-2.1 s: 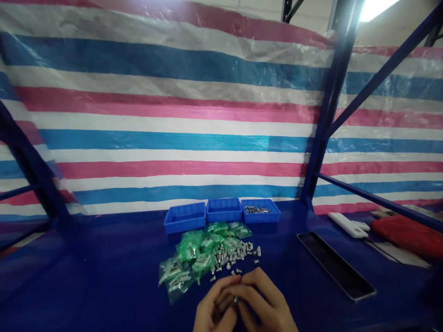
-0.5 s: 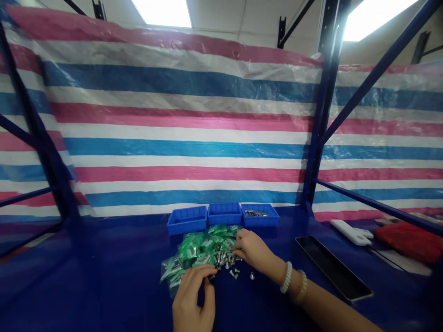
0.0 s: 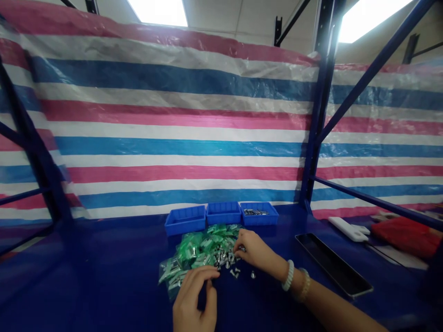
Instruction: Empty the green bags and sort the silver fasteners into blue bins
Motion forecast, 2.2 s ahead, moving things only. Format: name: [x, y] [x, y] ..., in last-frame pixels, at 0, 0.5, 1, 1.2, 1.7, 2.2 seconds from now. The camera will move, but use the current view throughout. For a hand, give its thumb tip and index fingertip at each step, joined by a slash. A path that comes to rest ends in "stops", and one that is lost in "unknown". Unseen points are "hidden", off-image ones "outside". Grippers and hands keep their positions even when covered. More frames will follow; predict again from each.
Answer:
silver fastener: [235, 253] [237, 240] [234, 242] [235, 239] [255, 210] hidden
left hand: [210, 280]/[219, 276] [222, 233]/[238, 227] [220, 260]/[231, 238] [218, 257]/[231, 238] [215, 255]/[231, 251] [214, 260]/[226, 258]
right hand: [236, 254]/[233, 255] [237, 245]/[239, 239] [233, 248]/[232, 243] [231, 245]/[233, 240] [255, 213]/[252, 209] [244, 248]/[245, 251]

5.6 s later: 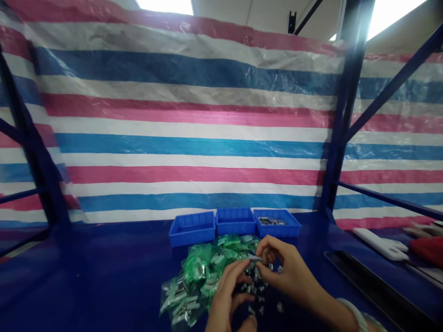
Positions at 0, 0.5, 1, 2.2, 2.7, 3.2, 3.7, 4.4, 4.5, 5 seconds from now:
pile of green plastic bags: [202, 272] [202, 272] [202, 272] [207, 277] [207, 276] [208, 275] [200, 264] [211, 267] [213, 265] [209, 273]
silver fastener: [255, 258] [259, 259] [280, 207] hidden hidden hidden hidden hidden hidden hidden
silver fastener: hidden hidden hidden hidden hidden [237, 259] [233, 276] [263, 219] [271, 216] hidden
left hand: [252, 320]/[251, 266] [249, 330]/[251, 264] outside/[284, 325] [216, 270]/[222, 253] [217, 268]/[222, 253] [222, 281]/[225, 251] [230, 296]/[237, 275] [210, 269]/[217, 244] [217, 275]/[211, 233] [211, 278]/[223, 257]
right hand: [261, 265]/[258, 260] [257, 269]/[259, 260] [277, 210]/[278, 205] [234, 294]/[227, 283] [231, 292]/[229, 281] [241, 259]/[235, 259] [229, 281]/[231, 280] [264, 222]/[263, 220] [271, 218]/[270, 216] [232, 279]/[220, 288]

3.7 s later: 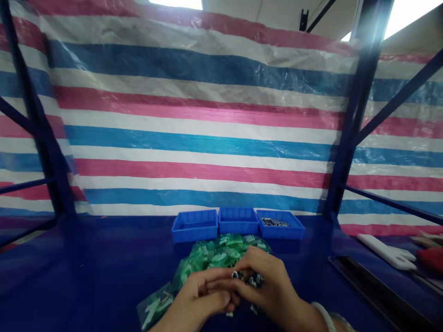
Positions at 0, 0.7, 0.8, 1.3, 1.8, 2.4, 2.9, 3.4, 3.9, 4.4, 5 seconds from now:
pile of green plastic bags: [202, 261] [214, 264] [215, 263] [210, 270] [210, 272] [206, 273] [200, 265] stops
silver fastener: [235, 275] [266, 219] [274, 216] hidden hidden hidden hidden hidden hidden hidden hidden
silver fastener: hidden hidden hidden hidden hidden hidden [236, 257] [237, 270] [238, 263] [276, 214] hidden
left hand: [232, 295]/[239, 275] [212, 266]/[220, 242] [219, 273]/[214, 230] [212, 276]/[225, 256] [212, 267]/[223, 258] [215, 266]/[226, 258] [217, 273]/[229, 262] [214, 314]/[237, 272] [211, 318]/[239, 273] [214, 282]/[232, 265] [213, 275]/[227, 261]
right hand: [231, 280]/[234, 279] [268, 223]/[267, 220] [275, 218]/[273, 217] [233, 278]/[221, 286] [230, 279]/[225, 286] [229, 284]/[223, 283] [238, 257]/[239, 255] [240, 273]/[230, 271] [235, 273]/[238, 265] [275, 214]/[274, 212] [236, 265]/[238, 269]

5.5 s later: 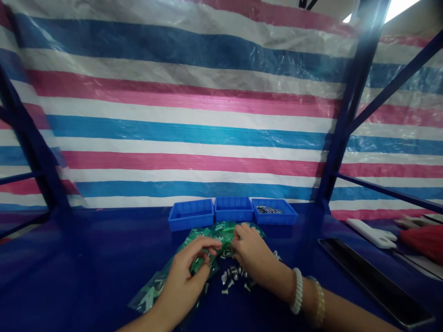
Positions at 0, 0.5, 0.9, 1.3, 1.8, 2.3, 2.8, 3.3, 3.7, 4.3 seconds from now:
pile of green plastic bags: [197, 253] [197, 253] [197, 253] [197, 253] [197, 253] [211, 249] stops
silver fastener: hidden [232, 250] [232, 246] [247, 214] [272, 206] hidden hidden hidden hidden hidden
left hand: [208, 261]/[223, 249] [218, 286]/[233, 259] [216, 294]/[231, 250] [216, 289]/[231, 243] [214, 275]/[226, 245] [216, 251]/[225, 224] [221, 256]/[226, 228] [217, 245]/[222, 231] [217, 241]/[220, 232] [217, 241]/[222, 233]
right hand: [235, 253]/[235, 256] [236, 254]/[231, 252] [233, 252]/[233, 248] [250, 220]/[249, 215] [274, 207]/[272, 205] [265, 232]/[252, 224] [255, 248]/[240, 236] [252, 232]/[247, 231] [262, 219]/[258, 217] [248, 245]/[250, 247]

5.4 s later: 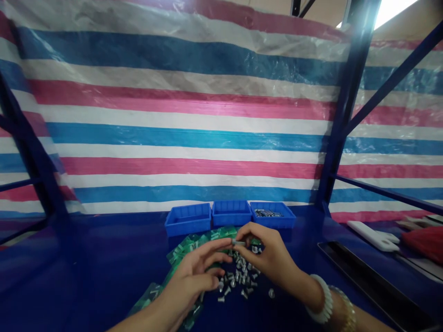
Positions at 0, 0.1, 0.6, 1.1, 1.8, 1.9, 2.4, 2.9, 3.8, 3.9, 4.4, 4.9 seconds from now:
pile of green plastic bags: [194, 255] [194, 255] [203, 259] [205, 255] [206, 254] [206, 254] [192, 251] [192, 251] [203, 256] [203, 257] [202, 256] [193, 252]
silver fastener: [238, 243] [237, 237] [272, 206] hidden hidden hidden hidden hidden hidden hidden hidden hidden
silver fastener: hidden hidden hidden [238, 242] [244, 234] [246, 229] [230, 254] [243, 223] hidden hidden hidden hidden
silver fastener: hidden hidden hidden hidden hidden hidden hidden hidden [231, 247] [231, 247] [237, 234] [229, 246]
left hand: [215, 288]/[233, 244] [218, 288]/[236, 247] [224, 261]/[224, 228] [220, 243]/[222, 232] [219, 243]/[221, 233] [219, 247]/[221, 234] [226, 278]/[237, 251] [215, 260]/[228, 246] [219, 241]/[222, 233] [219, 241]/[223, 233] [219, 257]/[227, 230] [211, 278]/[228, 242]
right hand: [236, 246]/[237, 244] [236, 243]/[238, 239] [273, 205]/[271, 204] [239, 243]/[239, 249] [245, 237]/[245, 235] [245, 233]/[245, 230] [230, 257]/[230, 253] [246, 227]/[246, 225] [232, 246]/[235, 250] [233, 247]/[234, 249] [242, 240]/[240, 235] [235, 252]/[234, 250]

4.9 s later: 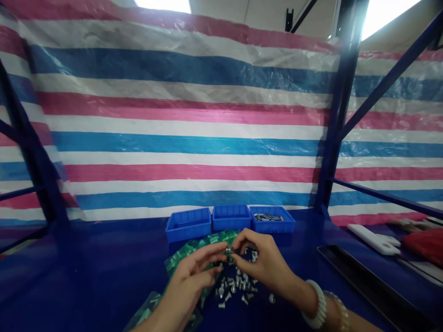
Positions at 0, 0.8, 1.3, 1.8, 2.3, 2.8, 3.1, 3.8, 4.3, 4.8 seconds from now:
pile of green plastic bags: [195, 257] [203, 262] [202, 263] [204, 259] [192, 257] [199, 261] [202, 264] [200, 266] [198, 268] [190, 257]
silver fastener: hidden hidden [225, 256] [237, 242] [229, 254] [254, 216] [264, 215] hidden hidden hidden
silver fastener: hidden hidden hidden hidden hidden hidden hidden hidden [219, 258] [228, 258]
left hand: [212, 283]/[228, 246] [219, 250]/[223, 239] [220, 248]/[222, 239] [219, 254]/[223, 238] [215, 285]/[231, 251] [216, 255]/[224, 238] [220, 263]/[224, 240] [219, 248]/[222, 241] [218, 247]/[223, 241] [220, 286]/[238, 258]
right hand: [235, 257]/[234, 254] [240, 242]/[242, 248] [225, 257]/[228, 261] [240, 247]/[237, 245] [232, 256]/[228, 255] [254, 218]/[253, 216] [267, 215]/[262, 208] [228, 257]/[224, 261] [221, 261]/[221, 256] [231, 261]/[229, 259]

